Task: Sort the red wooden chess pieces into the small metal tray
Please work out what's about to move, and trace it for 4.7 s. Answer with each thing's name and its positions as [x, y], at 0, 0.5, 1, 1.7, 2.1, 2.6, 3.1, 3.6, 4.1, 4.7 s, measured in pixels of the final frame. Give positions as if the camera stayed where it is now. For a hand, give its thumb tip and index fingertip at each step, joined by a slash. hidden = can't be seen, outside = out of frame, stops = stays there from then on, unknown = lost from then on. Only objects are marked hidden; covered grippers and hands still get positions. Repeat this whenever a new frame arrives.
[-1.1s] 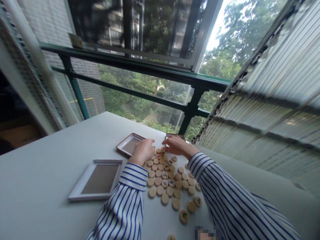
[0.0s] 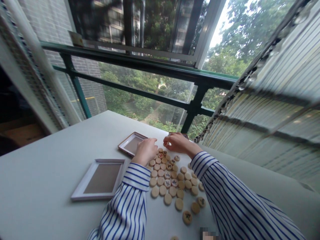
round wooden chess piece with red character: [167, 144] [177, 144] [195, 151] [219, 171] [224, 180] [225, 181] [225, 183] [228, 183] stops
left hand: [157, 146]/[157, 141] [163, 142]/[162, 137] [190, 150]/[191, 148] [220, 172]/[219, 171] [227, 181]/[224, 178] [227, 183]/[223, 179] [228, 184]/[225, 182] [229, 184]/[225, 180] [229, 184]/[224, 179] [232, 184]/[225, 182]
right hand: [168, 145]/[167, 145] [177, 145]/[175, 143] [197, 155]/[195, 152] [224, 180]/[222, 173] [227, 189]/[225, 181] [230, 191]/[226, 183] [233, 194]/[226, 184] [235, 192]/[227, 183] stops

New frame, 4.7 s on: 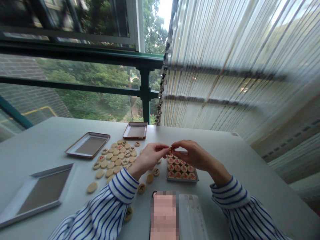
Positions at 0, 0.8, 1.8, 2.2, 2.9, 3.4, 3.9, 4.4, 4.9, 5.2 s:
round wooden chess piece with red character: [171, 149] [174, 149] [183, 154] stops
left hand: [172, 149]/[172, 149] [172, 151]/[171, 149] [169, 156]/[169, 153] stops
right hand: [174, 153]/[171, 149] [178, 154]/[174, 150] [184, 155]/[185, 156] [183, 155]/[184, 156] [184, 156]/[184, 157] stops

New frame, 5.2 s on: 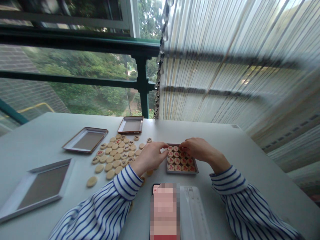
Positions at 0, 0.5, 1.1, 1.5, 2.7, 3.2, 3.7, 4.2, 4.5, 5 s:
left hand: [169, 150]/[170, 147] [168, 150]/[169, 147] [165, 146]/[166, 142] [158, 137]/[158, 133] [102, 143]/[106, 139] [106, 144]/[110, 140] [107, 144]/[112, 140] [108, 144]/[112, 140] [108, 144]/[112, 140] [105, 143]/[108, 139]
right hand: [185, 150]/[183, 151] [188, 149]/[183, 149] [186, 136]/[184, 136] [183, 135]/[182, 136] [148, 141]/[147, 141] [127, 141]/[129, 140] [128, 142]/[128, 141] [123, 137]/[124, 137] [121, 136]/[119, 134] [126, 137]/[127, 136]

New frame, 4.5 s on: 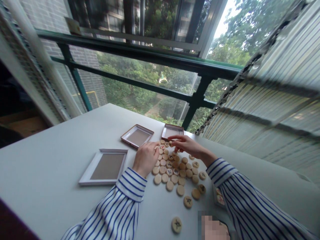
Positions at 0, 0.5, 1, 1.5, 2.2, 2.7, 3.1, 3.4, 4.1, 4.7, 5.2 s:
round wooden chess piece with red character: [164, 147] [164, 147] [164, 147] [164, 147] [164, 147] [164, 147] [164, 147] [162, 145] [161, 138] [157, 138] [157, 139]
left hand: [158, 148]/[160, 145] [156, 146]/[158, 143] [152, 145]/[154, 141] [152, 145]/[154, 141] [152, 145]/[154, 142] [152, 145]/[154, 142] [152, 145]/[154, 142] [152, 145]/[154, 142] [152, 146]/[154, 142] [157, 144]/[157, 138] [158, 144]/[159, 137]
right hand: [171, 144]/[167, 141] [174, 146]/[173, 144] [173, 149]/[173, 148] [172, 147]/[174, 147] [172, 139]/[171, 140] [170, 137]/[170, 138] [165, 140]/[165, 140] [164, 142]/[165, 144] [162, 139]/[162, 141] [158, 138]/[156, 143] [160, 138]/[159, 144]

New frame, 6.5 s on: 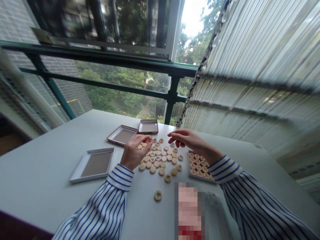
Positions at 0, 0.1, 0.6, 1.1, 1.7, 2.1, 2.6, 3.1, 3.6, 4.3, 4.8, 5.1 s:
round wooden chess piece with red character: [150, 141] [152, 141] [170, 147] [192, 148] [205, 149] stops
left hand: [151, 143]/[151, 137] [152, 144]/[152, 138] [170, 149]/[170, 144] [193, 151]/[191, 145] [205, 153]/[204, 147] [205, 154]/[202, 148] [204, 152]/[200, 150] [205, 150]/[203, 150] stops
right hand: [171, 135]/[167, 138] [174, 135]/[169, 138] [192, 139]/[186, 141] [210, 145]/[202, 145] [210, 147]/[204, 146] [207, 150]/[203, 150] stops

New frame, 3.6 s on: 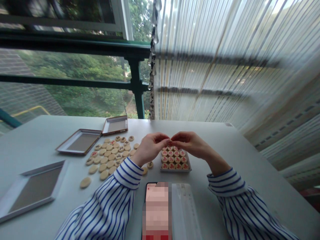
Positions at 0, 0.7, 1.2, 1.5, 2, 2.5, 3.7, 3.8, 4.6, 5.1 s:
left hand: [170, 140]/[171, 141] [169, 139]/[171, 139] [170, 140]/[172, 141] [171, 140]/[171, 139] [171, 140]/[173, 139] [174, 144]/[174, 141] [172, 142]/[176, 142] [173, 144]/[176, 142] [172, 141]/[173, 141] [166, 140]/[166, 136]
right hand: [172, 144]/[171, 143] [172, 143]/[170, 141] [173, 143]/[170, 142] [173, 142]/[171, 140] [171, 143]/[170, 141] [173, 140]/[171, 142] [172, 143]/[172, 142] [172, 141]/[173, 143] [173, 146]/[169, 141] [179, 144]/[175, 141]

